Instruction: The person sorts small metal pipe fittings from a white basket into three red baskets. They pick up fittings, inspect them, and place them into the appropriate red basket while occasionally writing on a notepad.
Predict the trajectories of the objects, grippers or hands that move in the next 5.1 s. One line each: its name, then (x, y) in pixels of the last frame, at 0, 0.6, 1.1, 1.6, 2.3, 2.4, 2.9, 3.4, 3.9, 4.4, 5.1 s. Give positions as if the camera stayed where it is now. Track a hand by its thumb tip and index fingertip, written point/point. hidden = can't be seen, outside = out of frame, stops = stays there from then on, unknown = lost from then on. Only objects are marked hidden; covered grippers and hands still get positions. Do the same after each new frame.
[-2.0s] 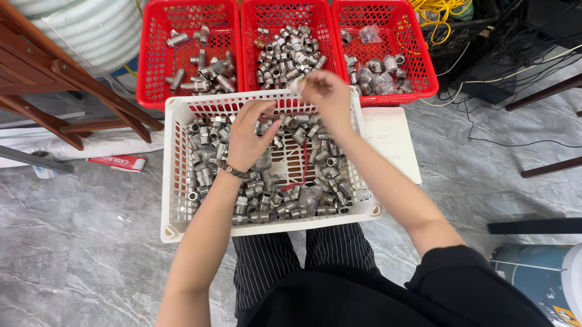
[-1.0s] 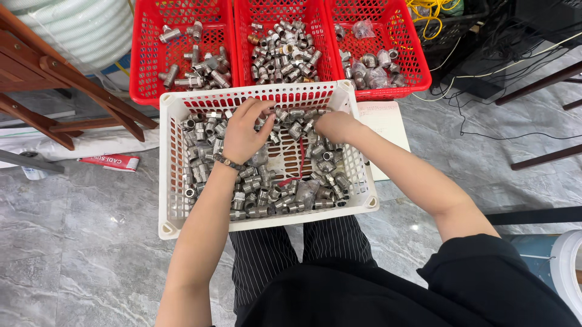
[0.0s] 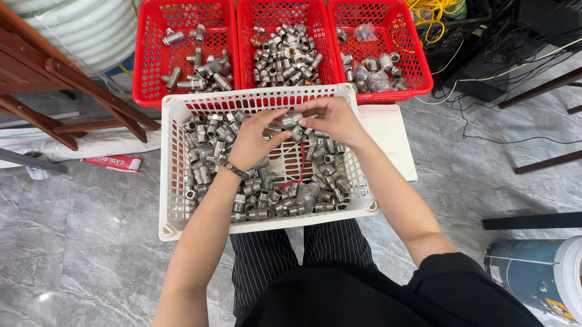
silver hex pipe fitting: (291, 120) (279, 128) (286, 119) (283, 127) (343, 36) stops
dark ballpoint pen: hidden hidden hidden hidden hidden hidden hidden (416, 136) (405, 117) stops
left hand: (288, 133)/(286, 112) (284, 130)/(278, 119) (282, 128)/(277, 114) (280, 132)/(282, 117) (278, 125)/(280, 110) (279, 125)/(280, 111) (276, 123)/(279, 113) (275, 125)/(279, 117) stops
right hand: (298, 124)/(296, 110) (286, 128)/(280, 115) (290, 125)/(292, 103) (281, 135)/(279, 122) (352, 48)/(348, 42) (361, 75)/(359, 82) (367, 146)/(362, 126) (412, 121)/(409, 121) (374, 111)/(380, 116) (377, 113)/(381, 117) (379, 114)/(382, 117)

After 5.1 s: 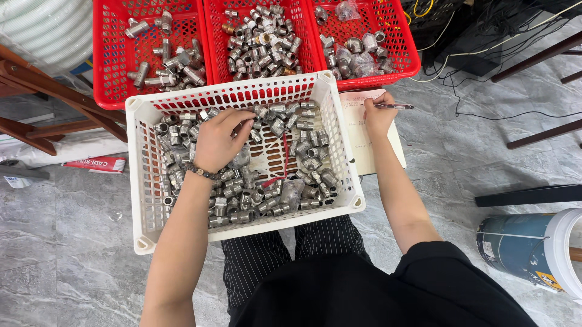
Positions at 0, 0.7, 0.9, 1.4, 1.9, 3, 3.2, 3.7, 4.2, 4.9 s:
dark ballpoint pen: (392, 106) (363, 135) hidden hidden hidden hidden hidden hidden hidden hidden
silver elbow pipe fitting: hidden hidden (304, 149) (302, 147) (302, 147) (259, 112) (260, 113) (263, 121) (253, 120) (266, 121)
left hand: (251, 121)/(255, 118) (258, 137)/(262, 132) (257, 140)/(261, 135) (258, 138)/(261, 134) (258, 139)/(262, 135) (255, 123)/(249, 105) (255, 125)/(250, 106) (256, 129)/(254, 110) (258, 126)/(252, 112) (257, 125)/(254, 117)
right hand: (366, 100)/(370, 104) (354, 113)/(346, 107) (359, 114)/(347, 106) (309, 150)/(305, 145) (305, 153)/(300, 145) (264, 123)/(261, 98) (264, 124)/(263, 99) (261, 130)/(258, 111) (264, 126)/(260, 105) (270, 113)/(267, 109)

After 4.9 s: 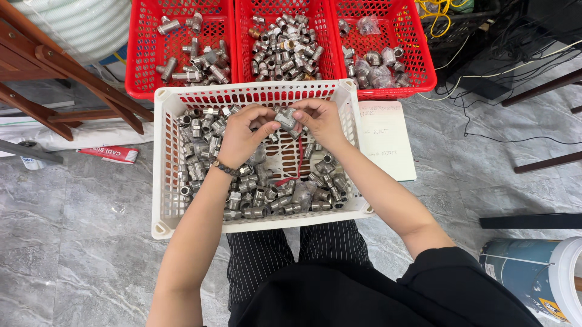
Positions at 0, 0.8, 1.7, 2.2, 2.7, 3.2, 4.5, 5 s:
silver elbow pipe fitting: (287, 120) (369, 63) hidden hidden hidden hidden hidden hidden
silver threaded elbow fitting: hidden (333, 159) (327, 144) (286, 108) (287, 116) (277, 114) hidden hidden
left hand: (279, 123)/(276, 116) (283, 124)/(284, 103) (285, 124)/(288, 105) (282, 120)/(281, 98) (281, 124)/(282, 105) (280, 122)/(275, 105) (284, 116)/(282, 107) (283, 117)/(283, 109)
right hand: (292, 113)/(289, 109) (375, 67)/(377, 63) (329, 151)/(321, 149) (285, 118)/(290, 103) (284, 122)/(286, 108) (285, 118)/(283, 101) (377, 76)/(376, 73) (364, 137)/(367, 137)

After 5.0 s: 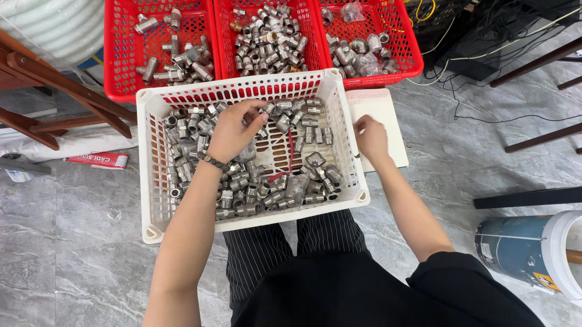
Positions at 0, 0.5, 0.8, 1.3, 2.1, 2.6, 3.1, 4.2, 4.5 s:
dark ballpoint pen: hidden (434, 140) (417, 145) (416, 149) (419, 149) hidden hidden hidden hidden
fitting in clear plastic bag: (296, 187) (296, 187) (296, 187) (296, 187) (296, 187) (296, 187) (296, 187) (293, 177) (274, 119)
left hand: (266, 115)/(265, 107) (266, 117)/(266, 108) (264, 116)/(264, 108) (263, 117)/(266, 111) (262, 116)/(265, 110) (268, 129)/(272, 125) (268, 130)/(271, 126) (267, 128)/(272, 125) (266, 109)/(275, 107)
right hand: (352, 129)/(355, 128) (417, 126)/(425, 129) (410, 130)/(400, 130) (395, 136)/(397, 142) (404, 129)/(402, 138) (361, 135)/(352, 134) (304, 179)/(291, 172) (300, 161)/(292, 160) (283, 102)/(277, 105)

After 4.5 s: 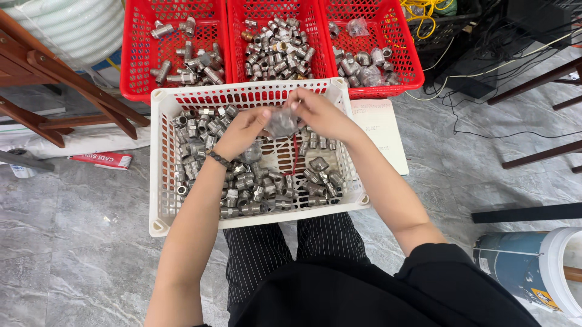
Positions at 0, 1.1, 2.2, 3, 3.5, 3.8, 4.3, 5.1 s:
fitting in clear plastic bag: (282, 122) (277, 109) (277, 101) (222, 62) (176, 62) (170, 54) stops
left hand: (275, 112)/(283, 112) (271, 118)/(270, 102) (270, 115)/(254, 84) (213, 69)/(218, 70) (162, 49)/(157, 44) (233, 96)/(235, 80) (278, 156)/(279, 155) (279, 163)/(280, 160)
right hand: (291, 107)/(285, 110) (282, 119)/(282, 95) (290, 103)/(288, 106) (283, 102)/(277, 111) (365, 82)/(359, 83) (337, 131)/(338, 121) (342, 145)/(346, 139) (411, 120)/(397, 123)

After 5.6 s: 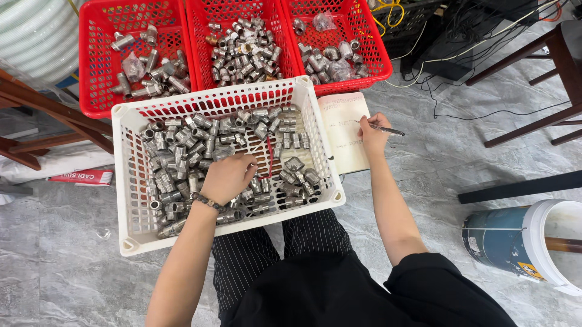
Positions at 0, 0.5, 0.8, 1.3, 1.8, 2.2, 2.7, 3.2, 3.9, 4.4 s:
dark ballpoint pen: (381, 128) (379, 127) (370, 134) hidden hidden hidden hidden hidden hidden hidden
dull steel elbow fitting: (294, 164) (294, 164) (294, 164) (294, 164) (287, 163) (285, 158) (243, 119) (240, 125) (243, 123) (240, 118)
left hand: (255, 167)/(256, 165) (253, 168)/(254, 165) (252, 165)/(252, 163) (251, 165)/(251, 163) (251, 166)/(252, 163) (245, 161)/(247, 159) (238, 135)/(236, 110) (237, 135)/(238, 116) (233, 133)/(234, 116) (235, 129)/(230, 115)
right hand: (360, 117)/(363, 122) (360, 121)/(361, 124) (353, 115)/(355, 119) (339, 116)/(330, 105) (293, 163)/(290, 165) (291, 161)/(288, 158) (243, 130)/(241, 110) (245, 133)/(242, 114) (244, 130)/(244, 113) (248, 127)/(248, 108)

